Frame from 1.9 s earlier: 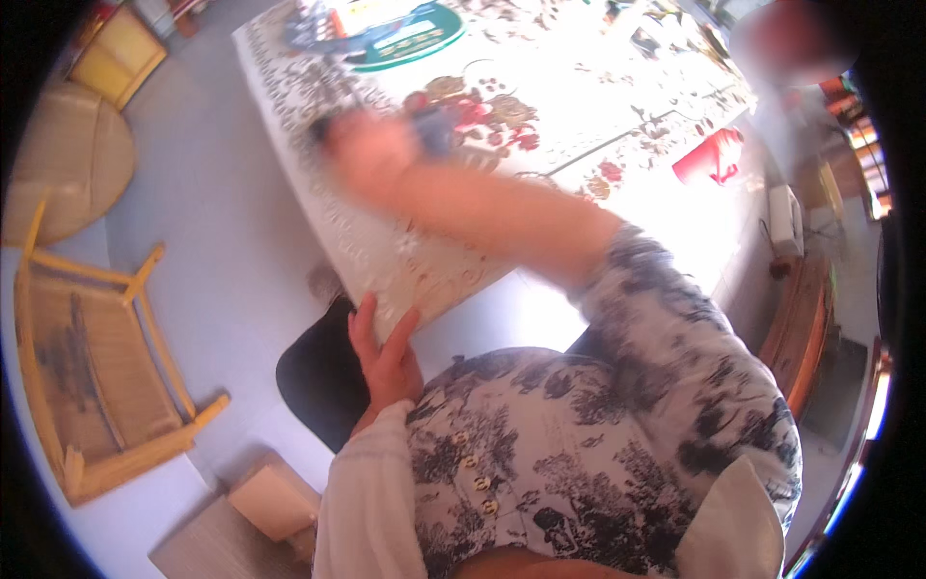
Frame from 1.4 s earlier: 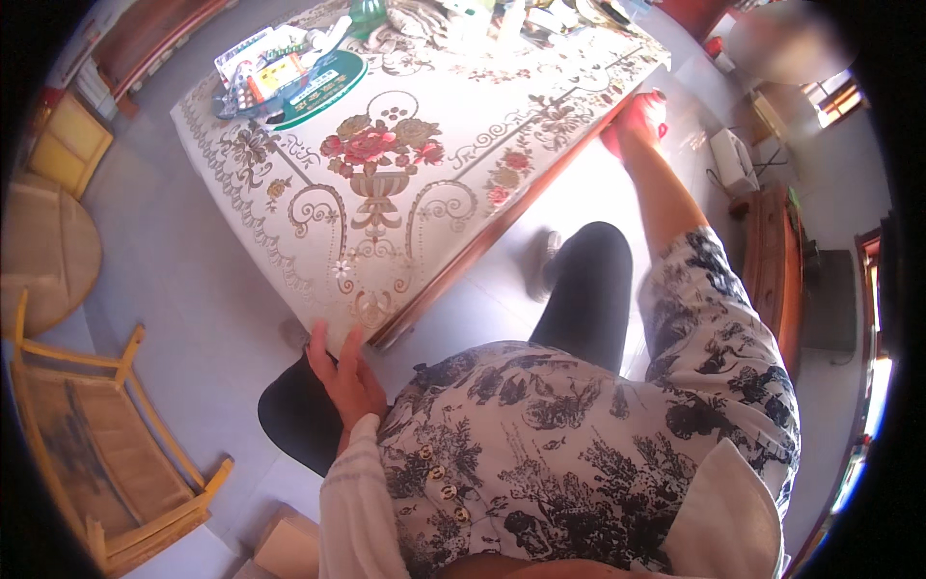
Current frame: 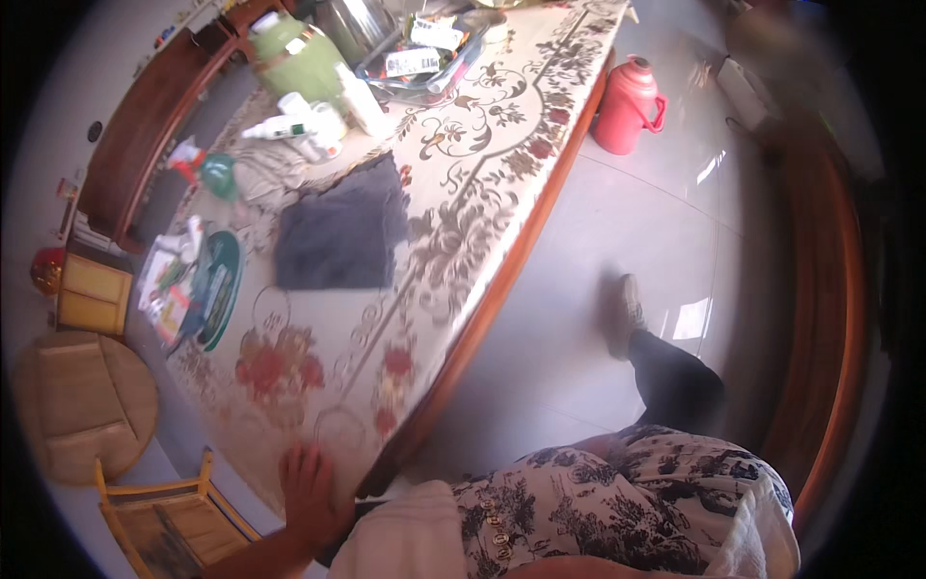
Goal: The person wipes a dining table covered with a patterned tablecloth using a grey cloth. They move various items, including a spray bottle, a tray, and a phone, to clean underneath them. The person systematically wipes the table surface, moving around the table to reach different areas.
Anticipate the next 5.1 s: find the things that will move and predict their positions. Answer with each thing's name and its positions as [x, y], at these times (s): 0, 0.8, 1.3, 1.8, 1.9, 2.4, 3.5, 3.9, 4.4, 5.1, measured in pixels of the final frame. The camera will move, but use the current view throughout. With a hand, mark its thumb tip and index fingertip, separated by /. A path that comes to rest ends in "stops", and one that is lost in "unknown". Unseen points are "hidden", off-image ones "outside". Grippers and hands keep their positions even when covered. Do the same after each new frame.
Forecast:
left hand: [345, 491]/[324, 449] [401, 504]/[355, 499] [801, 445]/[812, 372] [714, 371]/[711, 357] [621, 258]/[614, 246] [415, 272]/[396, 270] [425, 295]/[409, 298] [423, 289]/[410, 289] [430, 294]/[416, 299] [423, 294]/[416, 288]
right hand: [532, 411]/[525, 402] [573, 323]/[573, 328] unknown

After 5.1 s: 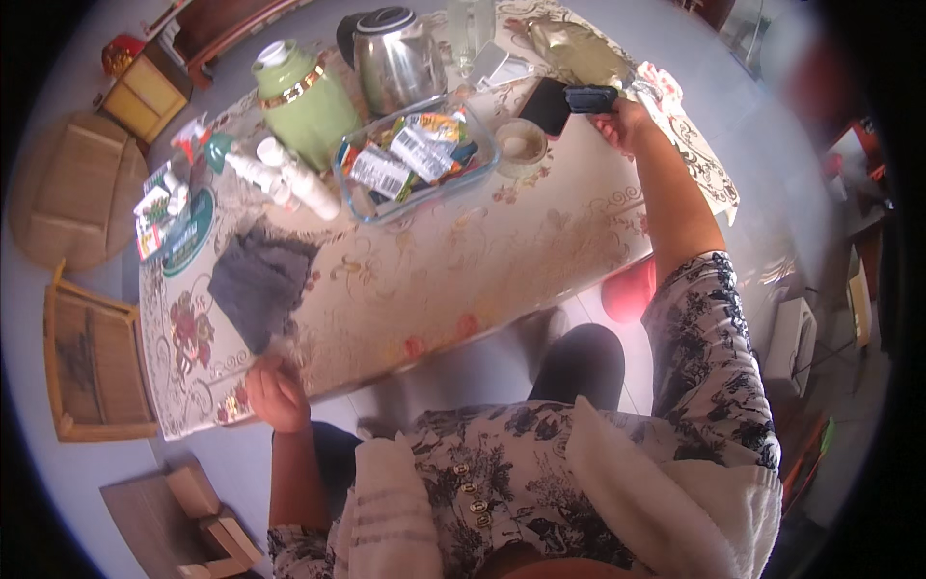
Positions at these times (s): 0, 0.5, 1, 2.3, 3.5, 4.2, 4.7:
grey cloth: [260, 284] [260, 284] [260, 284] [551, 231] [590, 195] stops
black case: [590, 98] [425, 98] [356, 172] [355, 171] [355, 171] [190, 344] [148, 301]
clear plastic tray of packets: [415, 159] [415, 159] [415, 159] [415, 159] [409, 166] [224, 339] [172, 276]
left hand: [277, 370]/[278, 361] [281, 367]/[279, 358] [287, 359]/[285, 355] [83, 471]/[74, 490] [384, 188]/[405, 200] [205, 359]/[217, 358] [159, 313]/[170, 314]
right hand: [607, 101]/[597, 112] [454, 75]/[460, 98] [364, 158]/[400, 153] [520, 245]/[515, 213] [575, 208]/[582, 179] [591, 199]/[597, 171] [581, 206]/[590, 178]

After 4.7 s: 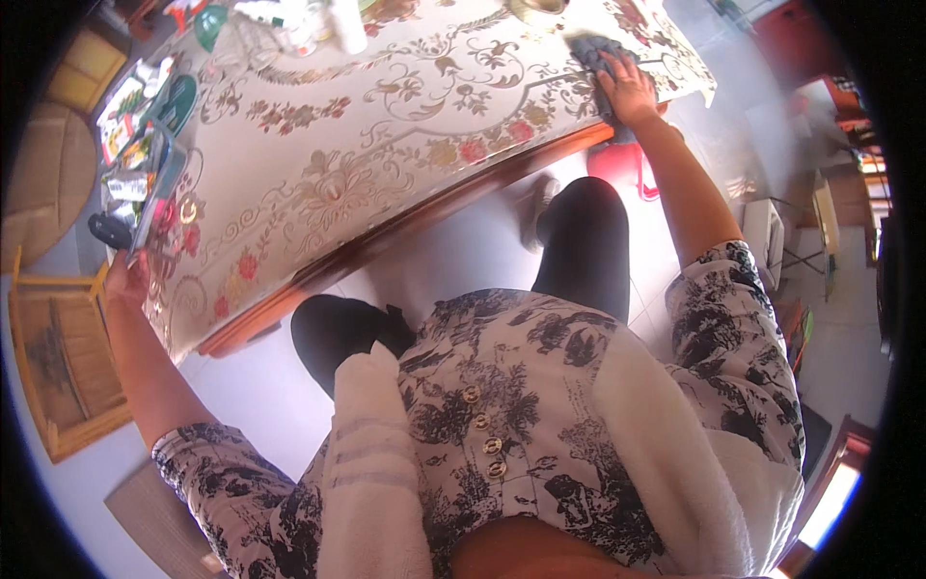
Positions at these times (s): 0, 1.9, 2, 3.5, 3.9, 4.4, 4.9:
grey cloth: [605, 72] hidden hidden [446, 34] [469, 126] [411, 44] [410, 35]
slim white bottle: [347, 23] [168, 113] [164, 120] [147, 137] stops
left hand: [123, 248]/[136, 246] [447, 215]/[434, 167] [444, 214]/[429, 166] [476, 202]/[447, 146] [485, 238]/[460, 175] [490, 241]/[462, 172] [497, 240]/[472, 171]
right hand: [596, 73]/[601, 52] [170, 129]/[195, 84] [167, 133]/[197, 88] [406, 11]/outside [436, 122]/[423, 89] [367, 28]/[367, 12] [372, 23]/outside

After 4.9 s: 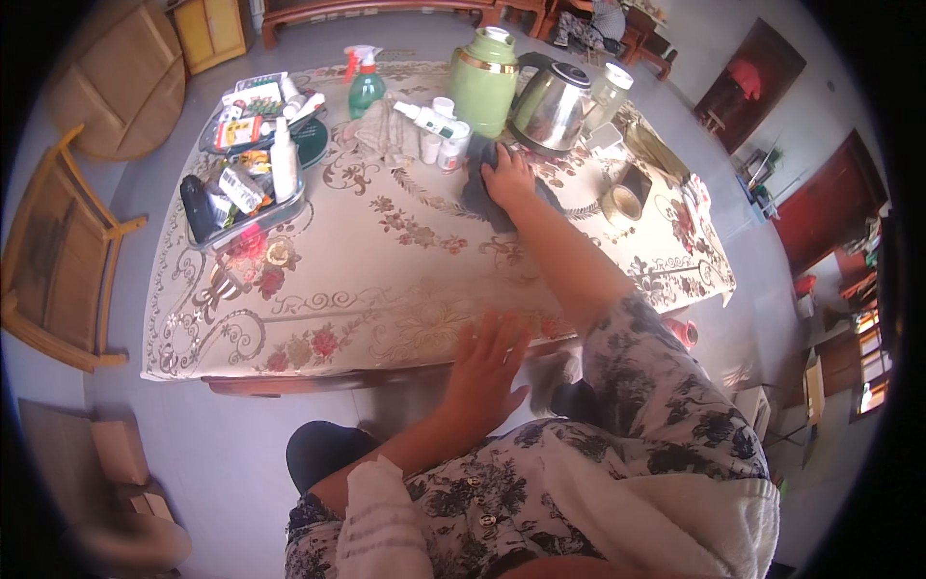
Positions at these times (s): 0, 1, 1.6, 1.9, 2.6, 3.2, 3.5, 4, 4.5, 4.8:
grey cloth: [499, 188] [451, 179] [553, 263] [349, 270] [600, 257] [606, 271] [649, 252] [452, 245] [468, 240] [468, 239]
roll of tape: [621, 206] [621, 206] [621, 206] [621, 206] [621, 206] [621, 206] [621, 206] [428, 170] [413, 168] [413, 168]
left hand: [526, 388]/[526, 330] [518, 385]/[519, 328] [520, 386]/[524, 329] [525, 374]/[523, 329] [413, 290]/[379, 243] [399, 340]/[388, 271] [398, 341]/[393, 271] [401, 346]/[393, 276] [416, 345]/[397, 273] [416, 344]/[396, 273]
right hand: [476, 166]/[493, 141] [430, 163]/[431, 144] [527, 254]/[529, 219] [317, 278]/[310, 245] [594, 250]/[598, 234] [592, 259]/[593, 236] [648, 240]/[649, 230] [420, 253]/[405, 230] [422, 253]/[428, 216] [425, 250]/[430, 218]

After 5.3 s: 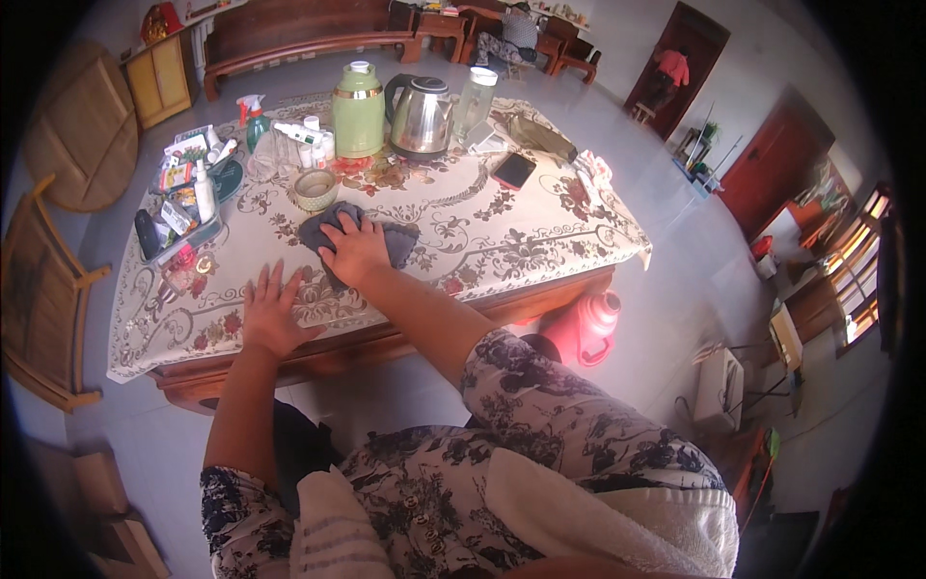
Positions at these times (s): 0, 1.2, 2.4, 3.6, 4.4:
grey cloth: [359, 240] [494, 235] [490, 230] [533, 235] [280, 218]
right hand: [324, 251]/[327, 226] [474, 234]/[481, 217] [470, 238]/[484, 202] [519, 233]/[528, 214] [263, 225]/[265, 198]

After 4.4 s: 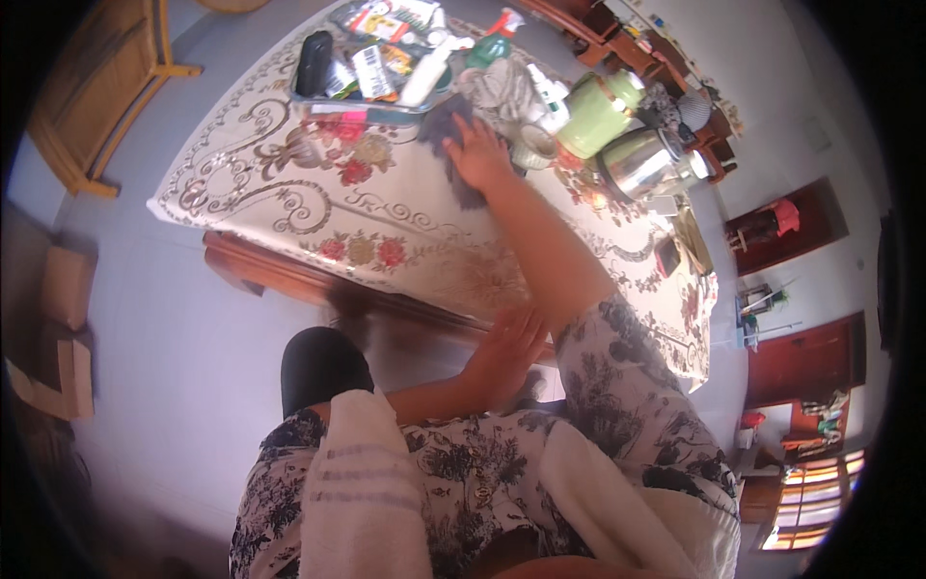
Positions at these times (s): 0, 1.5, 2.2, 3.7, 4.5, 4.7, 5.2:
grey cloth: [463, 148] [417, 225] [596, 278] [542, 217] [567, 261] [573, 272] [641, 311]
left hand: [528, 363]/[542, 326] [519, 354]/[539, 316] [401, 188]/[370, 145] [364, 182]/[316, 157] unknown
right hand: [444, 144]/[457, 116] [404, 237]/[383, 196] [596, 273]/[607, 251] [531, 215]/[542, 189] unknown

